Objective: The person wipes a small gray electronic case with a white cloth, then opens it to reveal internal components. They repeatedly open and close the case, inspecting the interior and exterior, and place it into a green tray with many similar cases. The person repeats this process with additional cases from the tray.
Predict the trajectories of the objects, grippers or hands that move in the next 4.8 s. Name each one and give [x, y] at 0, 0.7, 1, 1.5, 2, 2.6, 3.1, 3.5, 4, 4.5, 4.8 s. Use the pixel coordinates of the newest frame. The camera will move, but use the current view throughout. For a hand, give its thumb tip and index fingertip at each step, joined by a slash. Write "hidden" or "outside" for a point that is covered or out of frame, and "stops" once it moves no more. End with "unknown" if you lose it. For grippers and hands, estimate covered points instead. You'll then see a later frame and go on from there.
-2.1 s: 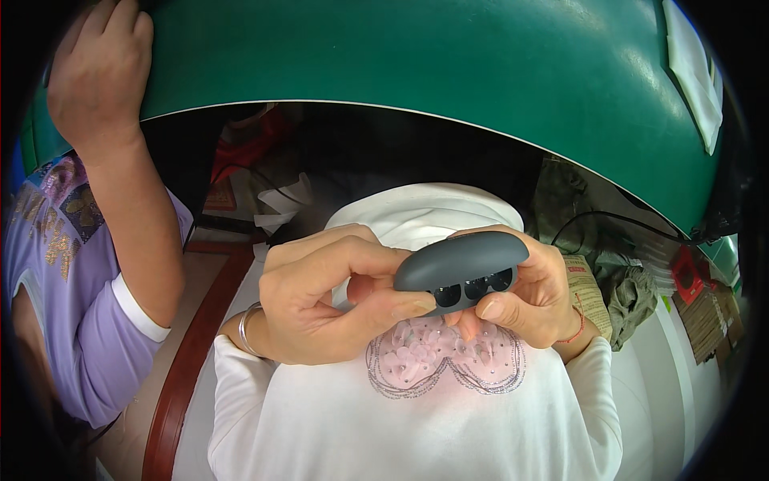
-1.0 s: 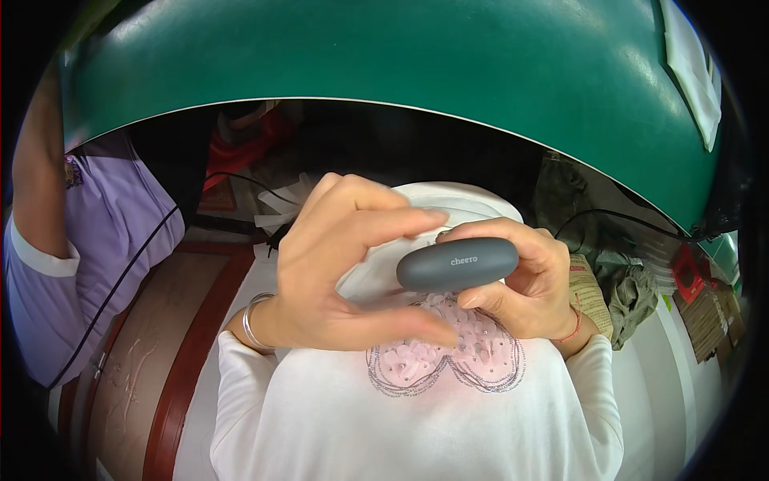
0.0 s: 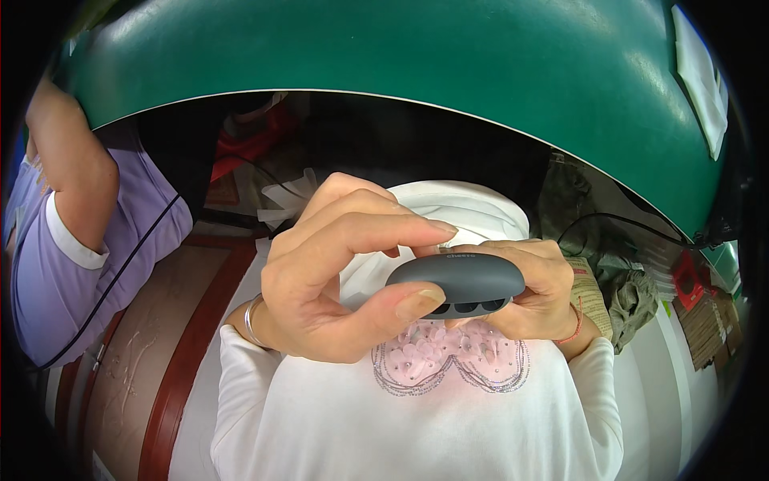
gray earbud charging case: [457, 284] [467, 275] [462, 274] [461, 296] [453, 295] [442, 288] [441, 283] [442, 277] [444, 282] [467, 263] [462, 255]
left hand: [421, 301]/[430, 225] [445, 307]/[448, 224] [430, 255]/[424, 187] [430, 279]/[422, 208] [408, 251]/[426, 212] [405, 219]/[428, 204] [404, 209]/[424, 198] [397, 212]/[416, 195] [390, 209]/[412, 185] [424, 263]/[426, 203] [441, 290]/[445, 224]
right hand: [448, 315]/[440, 260] [458, 317]/[461, 248] [453, 320]/[450, 266] [449, 315]/[431, 272] [449, 317]/[429, 271] [445, 332]/[434, 283] [447, 331]/[436, 278] [447, 329]/[438, 270] [445, 322]/[437, 267] [463, 305]/[454, 256] [465, 297]/[455, 256]

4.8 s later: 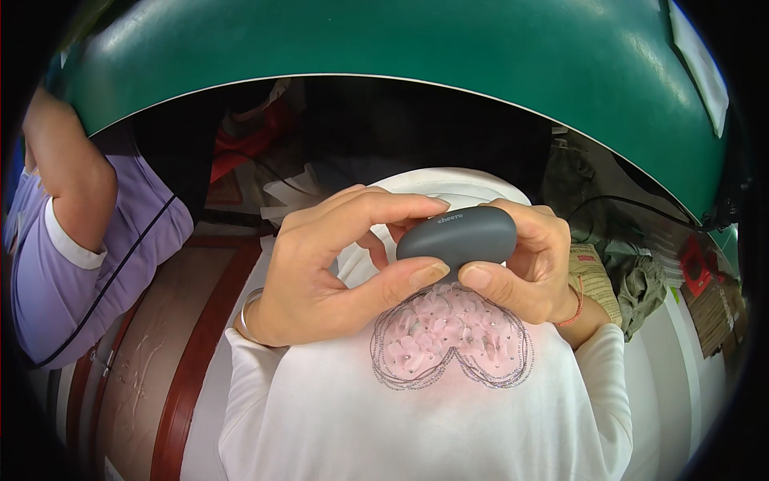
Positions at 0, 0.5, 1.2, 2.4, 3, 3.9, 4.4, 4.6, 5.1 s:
gray earbud charging case: [458, 240] [466, 224] hidden hidden hidden hidden hidden hidden hidden
left hand: [435, 277]/[435, 207] [449, 284]/[447, 178] [490, 145]/[543, 65] [487, 172]/[511, 130] [528, 187]/[561, 157] [492, 132]/[525, 104] [545, 108]/[589, 94] unknown
right hand: [461, 285]/[450, 241] [493, 238]/[443, 208] unknown

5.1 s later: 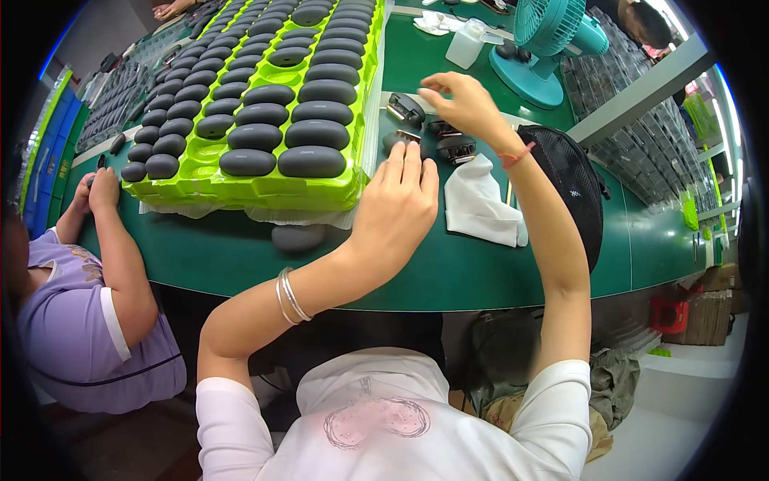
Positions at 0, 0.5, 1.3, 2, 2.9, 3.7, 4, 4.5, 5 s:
gray lidded case insert with battery: [406, 111] [430, 135] [366, 297] [353, 309] [356, 320] [363, 332] [365, 326] [353, 333] [353, 325]
gray lidded case insert with battery: [408, 137] [404, 152] stops
left hand: [421, 194]/[429, 166] [374, 261]/[373, 228] [354, 322]/[349, 275] [351, 335]/[334, 291] [347, 345]/[346, 299] [358, 360]/[368, 321] [362, 352]/[355, 309] [335, 328]/[341, 312] [326, 333]/[328, 299]
right hand: [421, 94]/[426, 85] [419, 156]/[421, 126] [387, 299]/[370, 272] [377, 301]/[351, 288] [363, 319]/[356, 284] [374, 310]/[365, 300] [382, 311]/[370, 304] [360, 329]/[350, 305] [367, 338]/[364, 311]

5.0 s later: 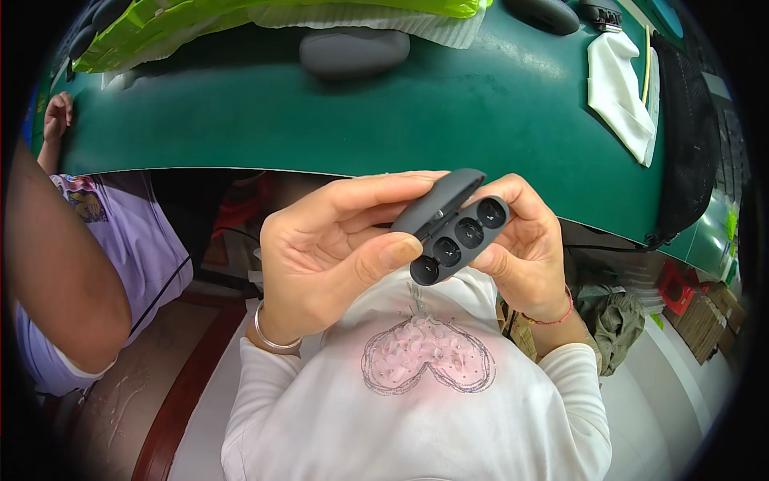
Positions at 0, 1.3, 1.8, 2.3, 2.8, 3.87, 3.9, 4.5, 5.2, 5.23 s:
gray lidded case insert with battery: [453, 227] [452, 266] [455, 273] [451, 259] [444, 254] [459, 238] [459, 236] [466, 244] [439, 218] [437, 216]
left hand: [412, 246]/[420, 178] [414, 260]/[420, 194] [433, 273]/[416, 184] [412, 244]/[412, 193] [424, 261]/[411, 222] [453, 270]/[452, 201] [455, 269]/[453, 199] [435, 250]/[467, 245] [440, 249]/[424, 171] [437, 249]/[423, 173]
right hand: [473, 254]/[470, 203] [449, 299]/[475, 250] [450, 300]/[476, 257] [448, 291]/[477, 258] [449, 279]/[473, 247] [471, 263]/[474, 217] [474, 260]/[475, 214] [497, 242]/[475, 192] [486, 242]/[489, 187] [507, 211]/[514, 159]

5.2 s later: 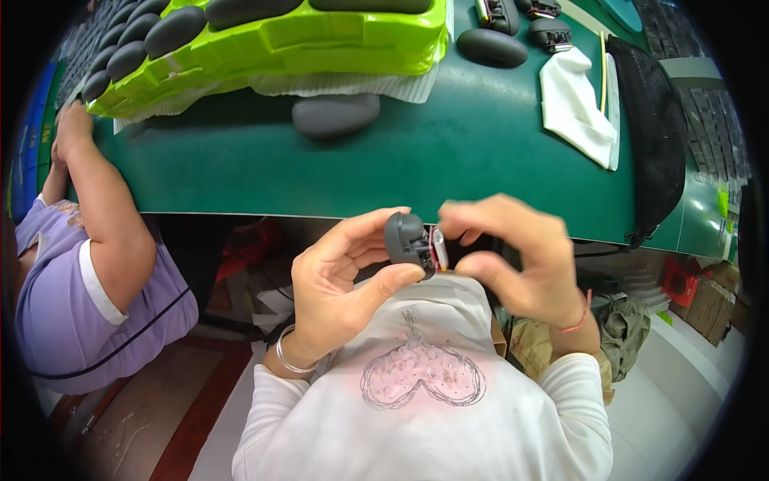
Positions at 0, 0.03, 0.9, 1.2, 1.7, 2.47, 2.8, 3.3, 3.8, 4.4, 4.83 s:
gray hollow case bottom shell: [490, 48] [490, 48] [498, 200] [519, 244] [503, 233] [459, 233] [447, 236] [447, 237] [453, 236] [461, 239] [470, 245]
gray lidded case insert with battery: [413, 245] [412, 244] [399, 239] [406, 238] [400, 244] [412, 245] [411, 242] [414, 241] [422, 237] [433, 237] [456, 229]
left hand: [416, 272]/[398, 207] [414, 272]/[397, 208] [403, 277]/[377, 201] [412, 276]/[377, 183] [400, 285]/[373, 197] [417, 274]/[396, 209] [420, 271]/[397, 209] [425, 272]/[409, 218] [433, 268]/[416, 213] [442, 273]/[429, 218] [454, 289]/[442, 207]
right hand: [456, 262]/[450, 214] [472, 233]/[469, 187] [523, 216]/[487, 154] [556, 237]/[477, 165] [553, 230]/[474, 162] [454, 276]/[469, 183] [441, 275]/[454, 198] [441, 270]/[451, 205] [444, 265]/[456, 207] [445, 276]/[462, 209] [458, 266]/[480, 183]

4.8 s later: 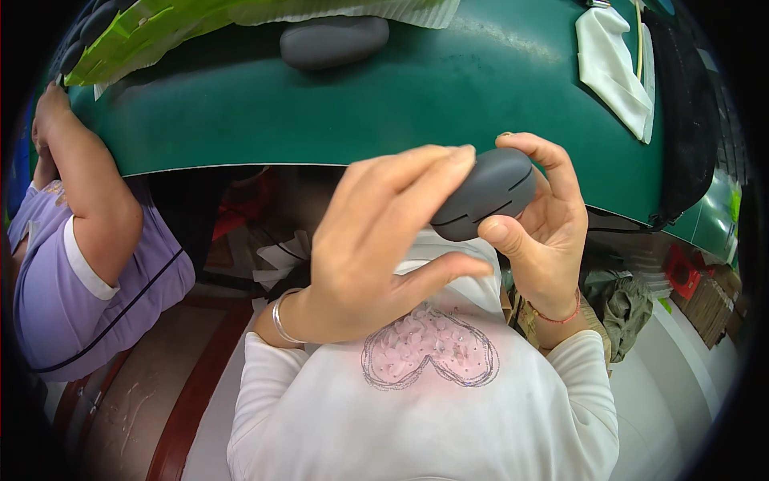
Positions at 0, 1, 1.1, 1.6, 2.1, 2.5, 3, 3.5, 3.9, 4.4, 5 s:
gray hollow case bottom shell: [495, 204] [445, 271] [442, 269] [422, 291] [423, 291] [424, 275] [418, 276] [424, 281] [424, 281] [426, 280] [424, 268]
gray lidded case insert with battery: [476, 184] [442, 240] [439, 236] [421, 268] [421, 271] [426, 247] [423, 248] [429, 256] [431, 255] [431, 253] [427, 242]
left hand: [469, 254]/[463, 155] [442, 294]/[429, 226] [443, 291]/[426, 223] [417, 301]/[412, 255] [418, 304]/[411, 266] [426, 295]/[408, 243] [419, 300]/[403, 247] [427, 294]/[411, 243] [424, 294]/[412, 242] [421, 293]/[411, 246] [420, 283]/[410, 237]
right hand: [476, 228]/[507, 132] [448, 315]/[444, 216] [444, 314]/[442, 212] [422, 322]/[426, 249] [422, 318]/[425, 258] [440, 319]/[426, 227] [433, 316]/[426, 231] [427, 342]/[429, 241] [423, 337]/[428, 242] [465, 223]/[424, 239] [432, 256]/[429, 224]

